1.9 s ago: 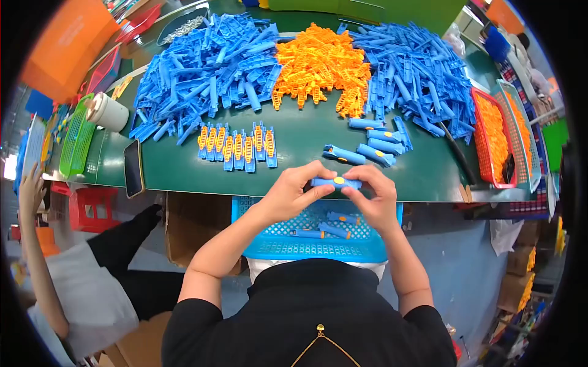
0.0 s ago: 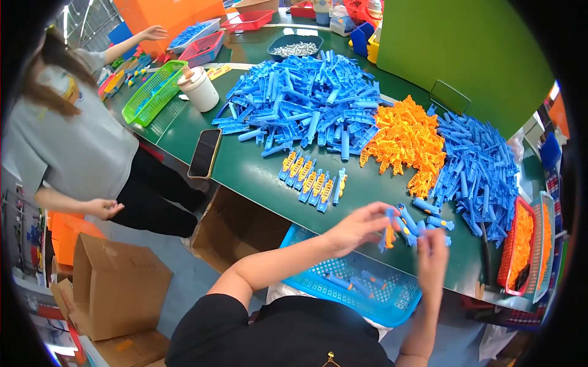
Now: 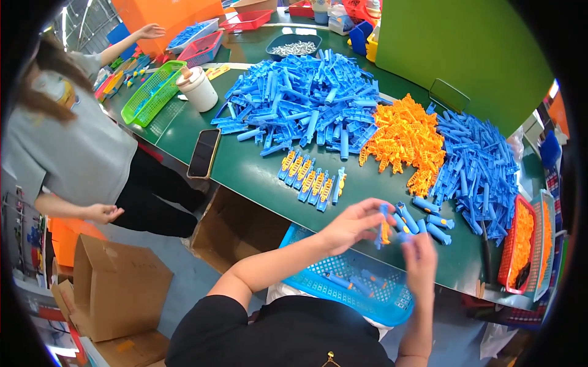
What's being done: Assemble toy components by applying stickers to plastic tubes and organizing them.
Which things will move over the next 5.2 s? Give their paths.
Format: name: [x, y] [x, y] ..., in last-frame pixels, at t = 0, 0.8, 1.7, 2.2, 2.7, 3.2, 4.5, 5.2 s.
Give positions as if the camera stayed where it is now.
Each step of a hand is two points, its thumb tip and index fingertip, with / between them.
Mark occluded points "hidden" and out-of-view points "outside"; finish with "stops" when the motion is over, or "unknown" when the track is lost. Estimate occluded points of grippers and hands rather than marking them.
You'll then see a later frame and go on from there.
blue half-tube with orange insert: [383, 228] [374, 238] [377, 240] [391, 242] [396, 237] [383, 248] [397, 245] [411, 225]
blue half-tube cover: [404, 238] [389, 227] [381, 236] [397, 242] [402, 239] [386, 248] [398, 247] [411, 228]
blue half-tube with orange insert: [339, 185] [339, 185] [339, 185] [339, 185] [339, 185] [339, 185] [339, 185] [373, 209]
left hand: [382, 216]/[392, 209] [371, 230]/[377, 212] [370, 232]/[371, 217] [376, 244]/[388, 236] [386, 235]/[397, 229] [382, 252]/[379, 249] [362, 227]/[370, 222] [378, 214]/[380, 204]
right hand: [405, 245]/[407, 243] [388, 238]/[390, 219] [373, 249]/[387, 239] [392, 247]/[394, 238] [395, 239]/[401, 231] [390, 253]/[391, 246] [393, 253]/[401, 244] [471, 221]/[475, 214]

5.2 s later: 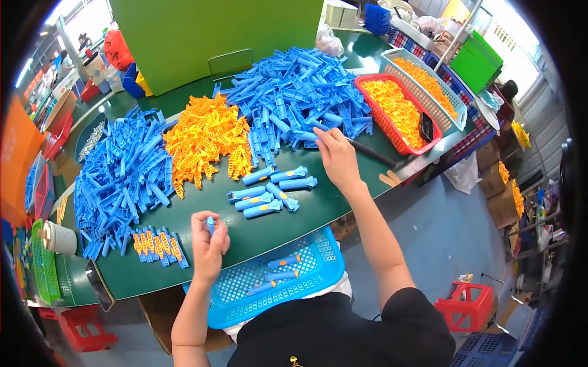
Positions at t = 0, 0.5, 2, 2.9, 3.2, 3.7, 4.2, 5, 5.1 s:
blue half-tube with orange insert: [211, 227] [226, 239] [243, 254] [234, 246] [247, 248] [248, 249] [243, 248] [233, 253] [233, 253]
blue half-tube cover: hidden [268, 225] [260, 224] [234, 240] [245, 238] [246, 239] [242, 236] [231, 248] [231, 248]
left hand: [219, 225]/[216, 215] [216, 219]/[233, 216] [251, 255]/[259, 248] [234, 238]/[236, 230] [244, 238]/[245, 225] [246, 239]/[247, 227] [240, 236]/[240, 223] [219, 244]/[217, 233] [218, 246]/[216, 234]
right hand: [318, 144]/[318, 135] [265, 230]/[253, 211] [265, 224]/[257, 206] [250, 249]/[237, 230] [259, 246]/[247, 227] [259, 245]/[246, 226] [254, 242]/[241, 222] [246, 258]/[242, 237] [246, 260]/[244, 239]

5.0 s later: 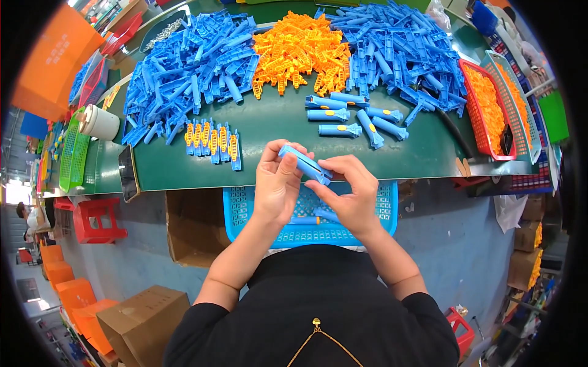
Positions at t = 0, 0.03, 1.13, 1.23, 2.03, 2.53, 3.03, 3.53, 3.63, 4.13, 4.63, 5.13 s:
blue half-tube with orange insert: [304, 168] [304, 168] [319, 175] [319, 171] [318, 163] [316, 162] [346, 156] [350, 135] stops
blue half-tube cover: [304, 161] [304, 161] [320, 171] [320, 168] [314, 161] [316, 165] [345, 159] [349, 137] stops
blue half-tube with orange insert: [234, 150] [234, 150] [234, 150] [234, 150] [234, 150] [234, 150] [234, 150] [285, 135] [319, 146] [336, 165] [354, 184] [352, 189]
blue half-tube cover: hidden hidden hidden hidden hidden hidden hidden hidden hidden [401, 81] [416, 150] [422, 136]
left hand: [289, 154]/[289, 143] [288, 155]/[288, 144] [306, 179]/[314, 162] [307, 177]/[313, 160] [327, 166]/[326, 175] [306, 169]/[311, 159] [255, 167]/[272, 152] [293, 147]/[298, 137] [320, 153]/[329, 146] [341, 150]/[354, 147] [350, 168]/[361, 156] [347, 174]/[351, 165]
right hand: [310, 181]/[317, 155] [310, 183]/[318, 158] [322, 183]/[324, 175] [323, 180]/[324, 171] [333, 164]/[329, 158] [326, 173]/[323, 154] [348, 165]/[350, 154] [406, 103]/[410, 94] [403, 97]/[408, 89] [403, 85]/[404, 81] [414, 148]/[414, 144] [419, 144]/[425, 130]

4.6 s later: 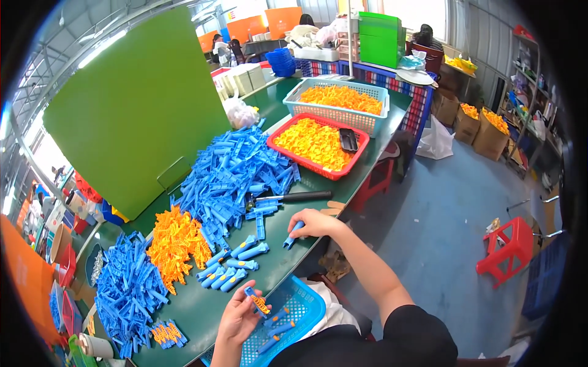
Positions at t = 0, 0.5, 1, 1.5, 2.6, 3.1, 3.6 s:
blue half-tube with orange insert: [259, 303] [262, 305] [262, 311] [229, 308] [222, 315] stops
blue half-tube cover: [294, 235] [288, 223] [295, 226] [232, 298] [226, 312] [226, 306] [223, 312]
left hand: [249, 297]/[253, 281] [254, 300]/[255, 291] [260, 310]/[259, 299] [238, 304]/[229, 294] [238, 319]/[224, 308] [235, 316]/[226, 309] [232, 313]/[237, 309]
right hand: [290, 237]/[290, 232] [292, 229]/[285, 218] [305, 231]/[298, 221] [247, 303]/[235, 291] [244, 314]/[234, 301] [242, 309]/[239, 298] [240, 307]/[235, 300]

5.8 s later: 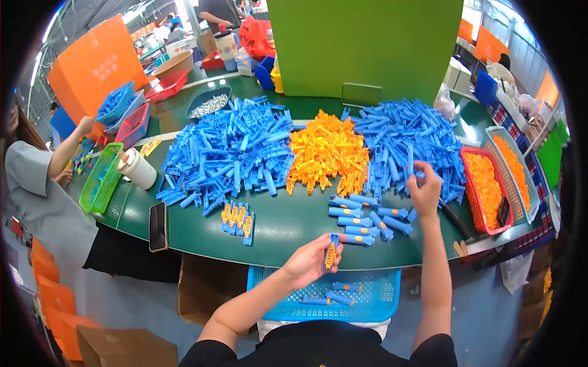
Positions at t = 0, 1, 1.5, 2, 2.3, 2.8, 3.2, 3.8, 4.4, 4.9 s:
blue half-tube with orange insert: [332, 254] [285, 258] [292, 257] [302, 258] [306, 258] [312, 262] [326, 260] [332, 259] [334, 260] [335, 263]
blue half-tube cover: [411, 165] [303, 236] [309, 243] [308, 248] [309, 249] [312, 258] [325, 257] [328, 257] [326, 262] [330, 257]
left hand: [328, 237]/[344, 239] [278, 249]/[286, 241] [286, 248]/[289, 233] [301, 251]/[298, 232] [305, 249]/[302, 231] [308, 262]/[298, 243] [321, 270]/[318, 260] [323, 264]/[325, 251] [335, 268]/[331, 257] [323, 257]/[329, 260]
right hand: [409, 177]/[409, 168] [305, 243]/[313, 235] [322, 251]/[317, 238] [314, 263]/[309, 243] [315, 264]/[310, 245] [321, 271]/[324, 255] [332, 265]/[332, 253] [332, 266]/[334, 260] [336, 265]/[337, 256] [336, 272]/[340, 268]

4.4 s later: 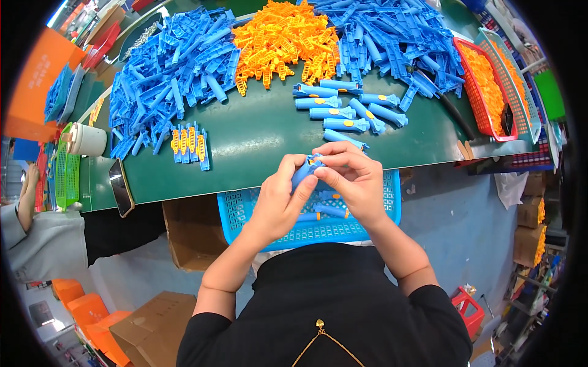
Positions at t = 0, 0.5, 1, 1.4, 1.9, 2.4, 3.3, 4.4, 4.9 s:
blue half-tube with orange insert: [308, 170] [313, 174] [303, 178] [307, 174] [318, 204] [289, 188] [288, 182] [276, 161] [263, 169]
blue half-tube cover: [302, 172] [307, 165] [261, 168] [284, 150] [313, 184] [368, 157] hidden hidden hidden
blue half-tube cover: hidden hidden hidden hidden hidden hidden hidden [314, 71] [286, 152]
left hand: [316, 179]/[308, 164] [297, 166]/[307, 169] [259, 173]/[274, 161] [282, 150]/[298, 154] [325, 198]/[327, 190] [298, 176]/[309, 181] [290, 175]/[300, 155] [260, 155]/[265, 135] [244, 164]/[247, 145]
right hand: [317, 175]/[315, 163] [317, 184]/[323, 178] [320, 183]/[326, 177] [313, 191]/[328, 187] [326, 173]/[324, 161] [379, 138]/[384, 143] [346, 55]/[349, 52] [330, 89]/[316, 74] [296, 165]/[282, 143]

